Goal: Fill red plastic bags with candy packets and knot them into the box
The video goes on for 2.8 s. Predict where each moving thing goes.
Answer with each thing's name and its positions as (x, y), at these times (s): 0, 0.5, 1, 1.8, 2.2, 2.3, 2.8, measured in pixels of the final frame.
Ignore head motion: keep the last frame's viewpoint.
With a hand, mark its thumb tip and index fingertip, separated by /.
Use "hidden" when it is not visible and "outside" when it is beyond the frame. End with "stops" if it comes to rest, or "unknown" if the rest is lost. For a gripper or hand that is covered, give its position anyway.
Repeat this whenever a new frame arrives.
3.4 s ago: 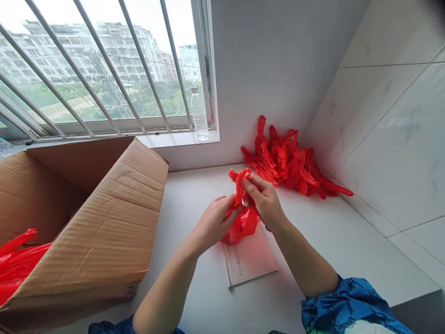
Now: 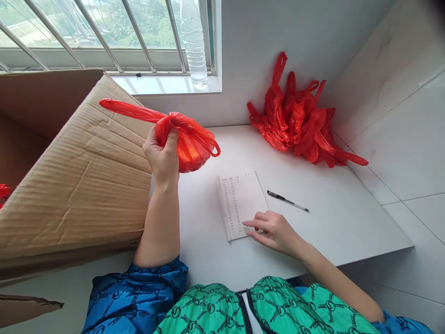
red plastic bag of candy: (188, 144) (192, 145) (231, 167) (243, 187) (235, 194) stops
left hand: (175, 127)/(174, 125) (178, 128)/(177, 128) (230, 152)/(233, 150) (242, 182)/(243, 165) (235, 186)/(237, 172) (235, 186)/(237, 172) (239, 189)/(237, 174)
right hand: (250, 229)/(243, 223) (242, 190)/(238, 184) (240, 173)/(250, 143) (241, 194)/(249, 161) (233, 196)/(234, 172) stops

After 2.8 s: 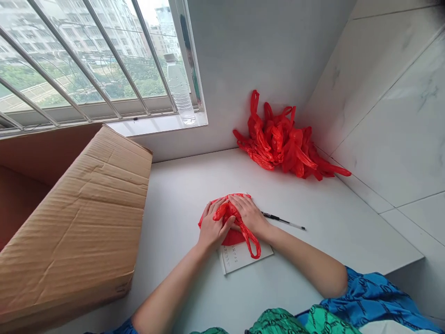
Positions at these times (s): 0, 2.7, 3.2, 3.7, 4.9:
red plastic bag of candy: (258, 134) (258, 134) (258, 134) (258, 134) (235, 198)

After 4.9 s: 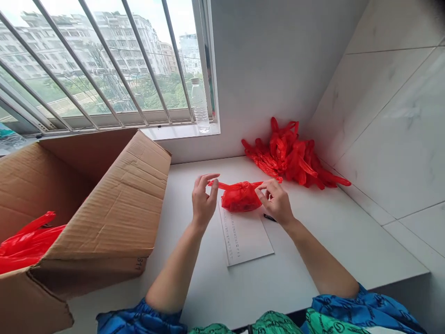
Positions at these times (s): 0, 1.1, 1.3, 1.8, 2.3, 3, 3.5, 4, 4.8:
red plastic bag of candy: (241, 198) (237, 213) (232, 209) (237, 213) (236, 212) (238, 199) (239, 215) stops
left hand: (217, 182)/(219, 177) (232, 208)/(236, 204) (211, 195)/(213, 195) (227, 210)/(233, 208) (225, 225)/(221, 208) (243, 214)/(244, 212) (227, 232)/(228, 220) (229, 218)/(233, 201) (238, 213)/(241, 208)
right hand: (257, 191)/(258, 193) (245, 208)/(247, 204) (262, 191)/(262, 194) (257, 205)/(256, 198) (268, 196)/(261, 196) (248, 213)/(236, 210) (256, 226)/(253, 221) (254, 208)/(246, 196) (257, 217)/(249, 209)

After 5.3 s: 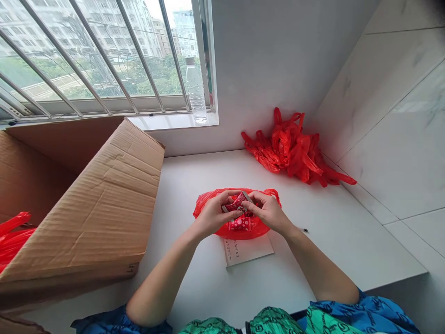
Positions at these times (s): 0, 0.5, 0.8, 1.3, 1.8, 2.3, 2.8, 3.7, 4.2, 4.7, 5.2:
dark red candy packet with round emblem: (236, 202) (240, 194) (241, 196) (241, 198) (242, 207) (242, 208) (239, 210) hidden hidden hidden hidden
red candy packet with white dots: (239, 224) (239, 224) (239, 224) (239, 224) (239, 224) (239, 224) (239, 224) (237, 214) (239, 205) (240, 207) (243, 205)
left hand: (243, 210)/(244, 194) (225, 199)/(237, 196) (231, 194)/(230, 183) (243, 207)/(241, 191) (240, 201)/(238, 202) (239, 198)/(237, 205) (231, 206)/(234, 202) (244, 215)/(243, 215) (244, 211)/(242, 200) (243, 207)/(238, 207) (246, 205)/(236, 207)
right hand: (246, 200)/(242, 202) (254, 192)/(247, 186) (251, 196)/(249, 184) (247, 202)/(239, 195) (246, 203)/(246, 204) (249, 199)/(248, 206) (246, 207)/(240, 203) (247, 218)/(241, 209) (246, 210)/(247, 209) (247, 203)/(250, 192) (249, 201)/(249, 203)

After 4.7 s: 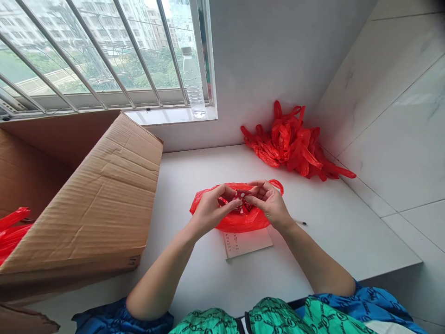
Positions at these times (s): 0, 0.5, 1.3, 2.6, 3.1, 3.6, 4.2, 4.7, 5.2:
red candy packet with white dots: (238, 200) (241, 198) (240, 202) (228, 216) stops
left hand: (241, 201)/(237, 201) (244, 199)/(234, 201) (240, 194)/(234, 203) (221, 197)/(221, 199) (225, 203)/(223, 181) (223, 202)/(221, 181) (224, 202)/(221, 181) (224, 203)/(222, 182) (211, 216)/(214, 188)
right hand: (246, 197)/(249, 187) (248, 195)/(248, 197) (247, 199)/(245, 201) (245, 201)/(239, 197) (245, 196)/(244, 187) (244, 188)/(240, 189) (254, 194)/(245, 189) (252, 203)/(244, 194) (276, 183)/(280, 174)

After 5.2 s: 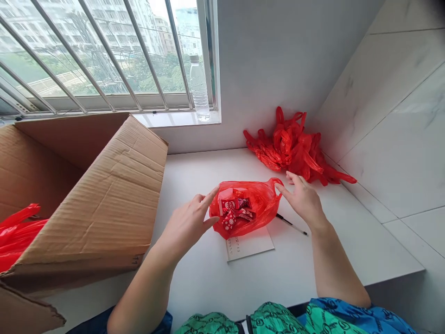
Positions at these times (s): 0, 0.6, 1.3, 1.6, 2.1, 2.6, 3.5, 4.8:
red plastic bag of candy: (242, 208) (243, 197) (238, 204) (244, 201) (242, 208) (239, 212) (237, 221) (238, 223)
left hand: (214, 217)/(218, 189) (198, 176)/(186, 147) (232, 184)/(233, 181) (247, 192)/(238, 161) (240, 180)/(238, 186) (231, 173)/(238, 174) (238, 208)/(239, 206) (234, 213)/(235, 196)
right hand: (278, 186)/(283, 177) (300, 153)/(294, 155) (227, 202)/(229, 165) (251, 169)/(236, 167) (244, 184)/(240, 181) (251, 191)/(263, 200) (237, 215)/(236, 188) (235, 217)/(234, 196)

